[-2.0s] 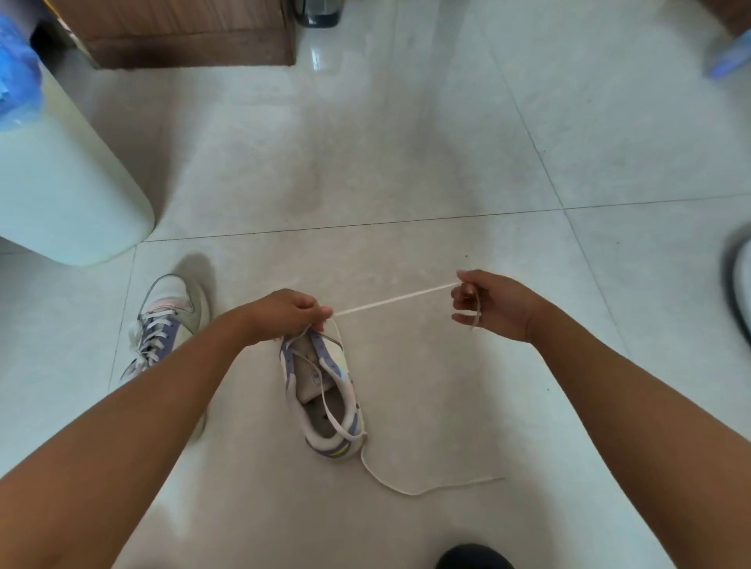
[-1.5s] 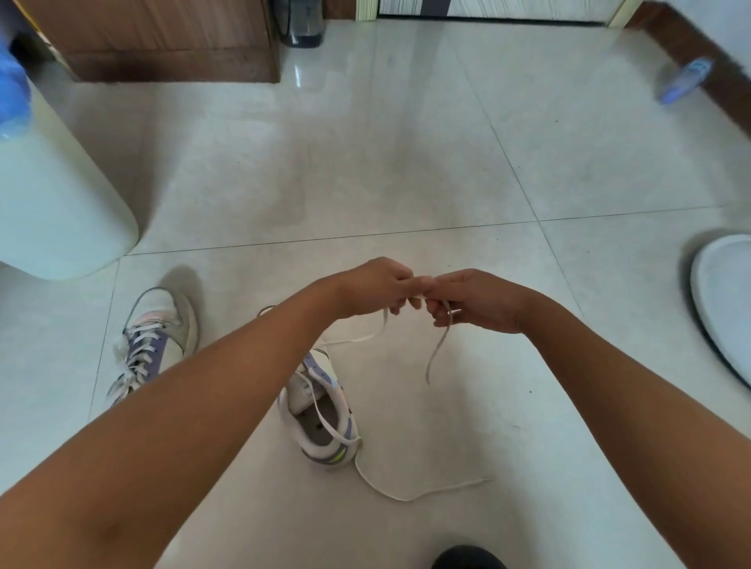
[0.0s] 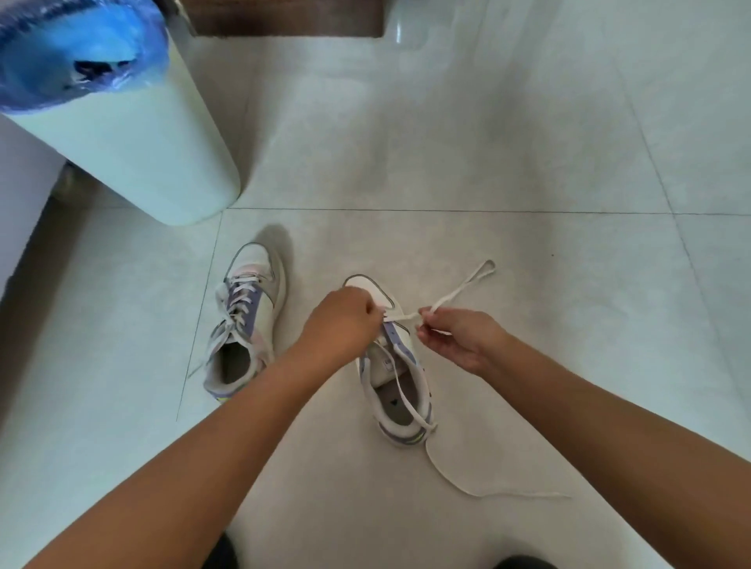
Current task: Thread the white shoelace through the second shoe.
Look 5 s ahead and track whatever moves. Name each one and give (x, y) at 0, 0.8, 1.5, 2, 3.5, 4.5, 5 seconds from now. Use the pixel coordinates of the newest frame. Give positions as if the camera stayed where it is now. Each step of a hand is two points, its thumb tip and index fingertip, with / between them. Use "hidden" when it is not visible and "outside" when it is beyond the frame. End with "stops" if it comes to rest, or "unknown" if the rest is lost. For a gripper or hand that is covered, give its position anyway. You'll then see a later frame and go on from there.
white and purple sneaker: (391, 361) (386, 362) (390, 360) (409, 364) (419, 350) (424, 348) (433, 347)
white shoelace: (405, 318) (390, 313) (399, 317) (428, 336) (419, 349) (422, 339) (437, 338)
left hand: (374, 309)/(371, 330) (377, 321)/(382, 315) (389, 320)/(390, 314) (414, 334)/(414, 339) (313, 527)/(300, 525) (409, 357)/(400, 354) (425, 350)/(422, 341)
right hand: (419, 318)/(416, 314) (392, 311)/(395, 308) (392, 320)/(392, 316) (424, 342)/(460, 328) (433, 342)/(452, 334) (450, 324)/(460, 330) (443, 348)/(466, 345)

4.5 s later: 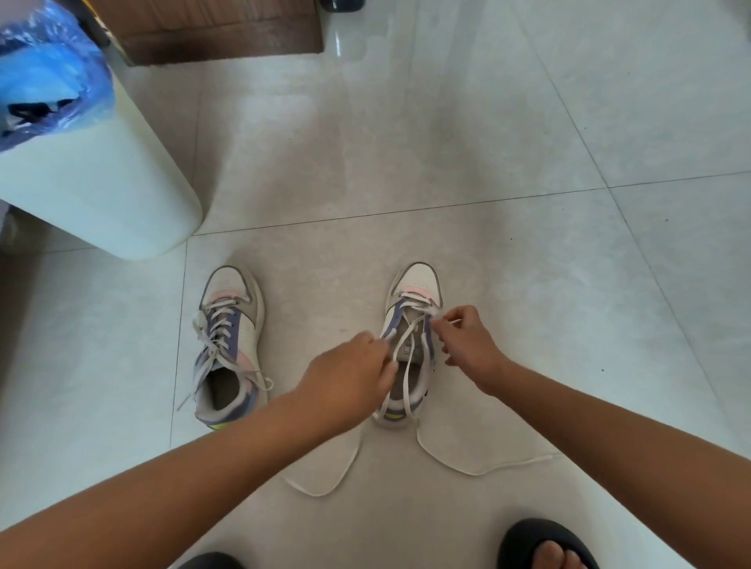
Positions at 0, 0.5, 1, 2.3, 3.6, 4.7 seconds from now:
white and purple sneaker: (410, 343) (418, 340) (405, 354) (413, 364) stops
white shoelace: (407, 334) (420, 331) (400, 336) (401, 329) (395, 315) (400, 278)
left hand: (398, 352)/(388, 352) (411, 344)/(407, 335) (386, 352)/(378, 348) (336, 337)/(330, 349) (387, 320)/(386, 342) (337, 292)/(342, 318)
right hand: (430, 316)/(440, 320) (427, 340)/(448, 333) (419, 349)/(423, 341) (444, 336)/(442, 328) (405, 303)/(404, 305) (445, 272)/(445, 277)

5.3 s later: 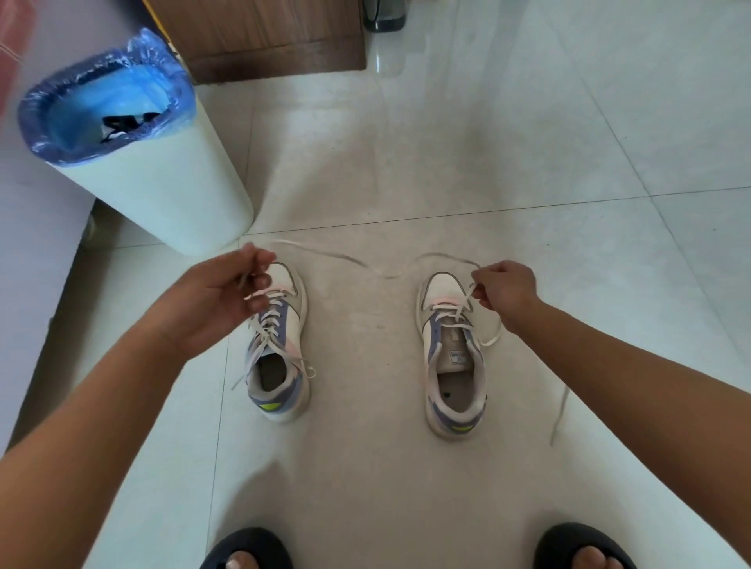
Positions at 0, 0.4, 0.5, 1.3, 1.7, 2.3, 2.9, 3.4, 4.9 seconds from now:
white shoelace: (458, 311) (437, 322) (431, 318) (428, 313) (426, 316) (446, 342) (449, 348) (439, 321) (436, 319)
left hand: (260, 250)/(277, 267) (372, 296)/(387, 306) (383, 304)/(393, 314) (421, 321)/(423, 319) (428, 330)/(431, 331) (426, 361)/(419, 378) (429, 361)/(417, 373) (419, 306)/(411, 321) (409, 317)/(412, 308)
right hand: (466, 275)/(470, 279) (407, 289)/(406, 286) (442, 278)/(440, 280) (439, 331)/(435, 328) (435, 329)/(435, 325) (479, 370)/(468, 368) (493, 380)/(493, 364) (451, 341)/(453, 327) (450, 343)/(456, 339)

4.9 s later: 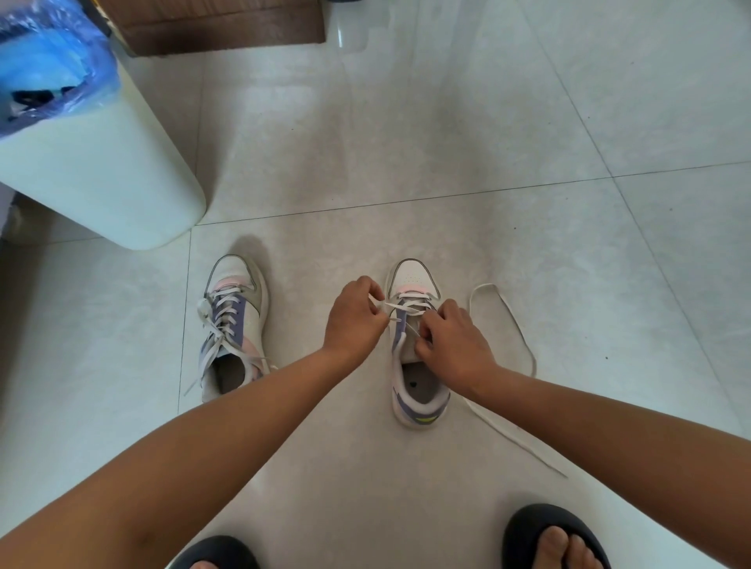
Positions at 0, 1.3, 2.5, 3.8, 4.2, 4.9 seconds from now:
white and purple sneaker: (414, 344) (410, 333) (388, 342) (360, 339) stops
white shoelace: (405, 309) (416, 342) (397, 311) (404, 301) (402, 329) (380, 307)
left hand: (377, 309)/(379, 299) (390, 346)/(381, 348) (384, 374)/(388, 392) (343, 353)/(338, 378) (346, 324)/(336, 322) (365, 316)/(371, 311)
right hand: (420, 333)/(426, 329) (457, 417)/(457, 402) (431, 301)/(433, 301) (706, 281)/(697, 289) (503, 332)/(500, 338) (378, 311)/(382, 306)

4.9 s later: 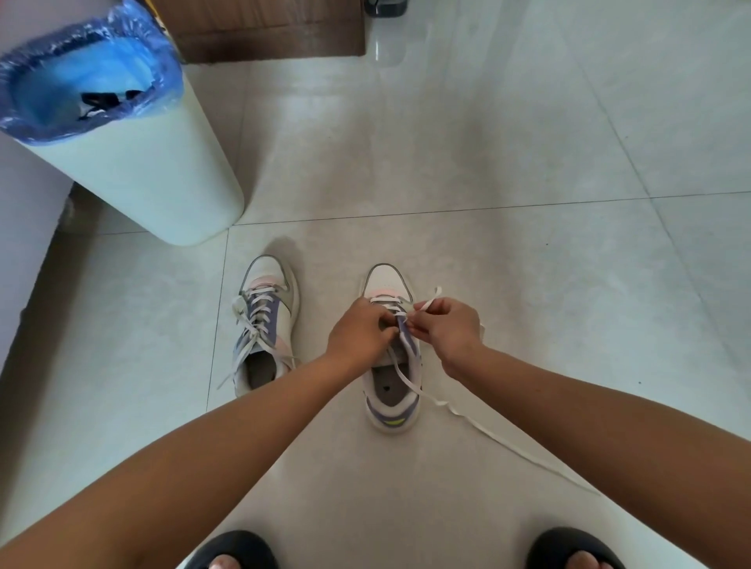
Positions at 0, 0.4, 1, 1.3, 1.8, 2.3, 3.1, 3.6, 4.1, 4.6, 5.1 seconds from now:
white and purple sneaker: (391, 350) (391, 350) (405, 334) (407, 328) (413, 325) (414, 322) (392, 337) stops
white shoelace: (408, 314) (408, 320) (396, 338) (405, 353) (414, 321) (418, 314) (394, 338) (374, 326) (387, 333) (389, 305) (387, 324)
left hand: (394, 323)/(399, 319) (396, 319)/(397, 317) (353, 331)/(347, 341) (296, 553)/(303, 555) (407, 319)/(398, 325) (418, 333)/(400, 337) (389, 385)/(371, 400) (330, 331)/(320, 340) (382, 334)/(382, 339) (353, 305)/(356, 321) (369, 305)/(365, 330)
right hand: (408, 319)/(412, 314) (400, 322)/(407, 319) (409, 341)/(437, 331) (412, 336)/(439, 325) (433, 294)/(431, 302) (427, 322)/(441, 302) (413, 345)/(420, 340) (411, 375)/(413, 360) (402, 331)/(380, 297) (419, 271)/(421, 293) (435, 267)/(426, 278)

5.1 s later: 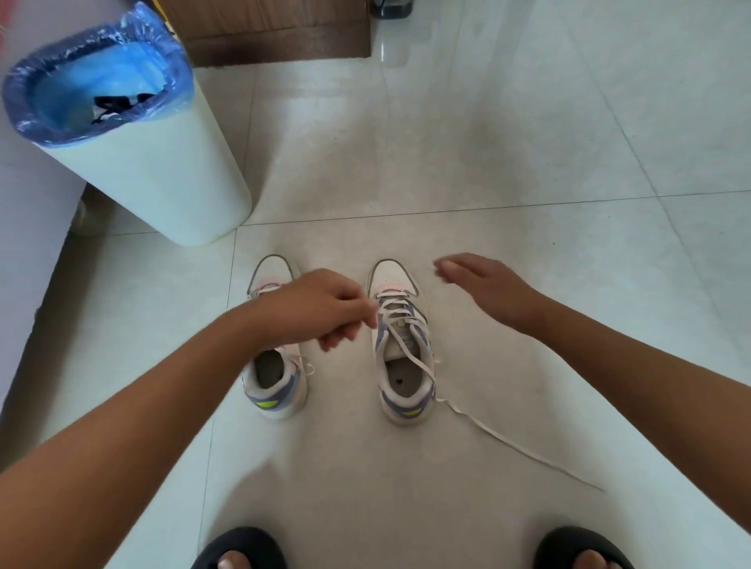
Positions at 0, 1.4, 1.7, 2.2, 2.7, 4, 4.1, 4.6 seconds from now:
white and purple sneaker: (401, 343) (392, 327) (421, 253) hidden hidden hidden hidden hidden
white shoelace: (394, 323) (407, 318) (428, 248) outside hidden outside hidden outside
left hand: (376, 304)/(373, 329) (401, 335)/(398, 324) (396, 240)/(411, 245) outside unknown
right hand: (442, 266)/(433, 277) (416, 311)/(422, 318) (460, 256)/(443, 255) outside unknown

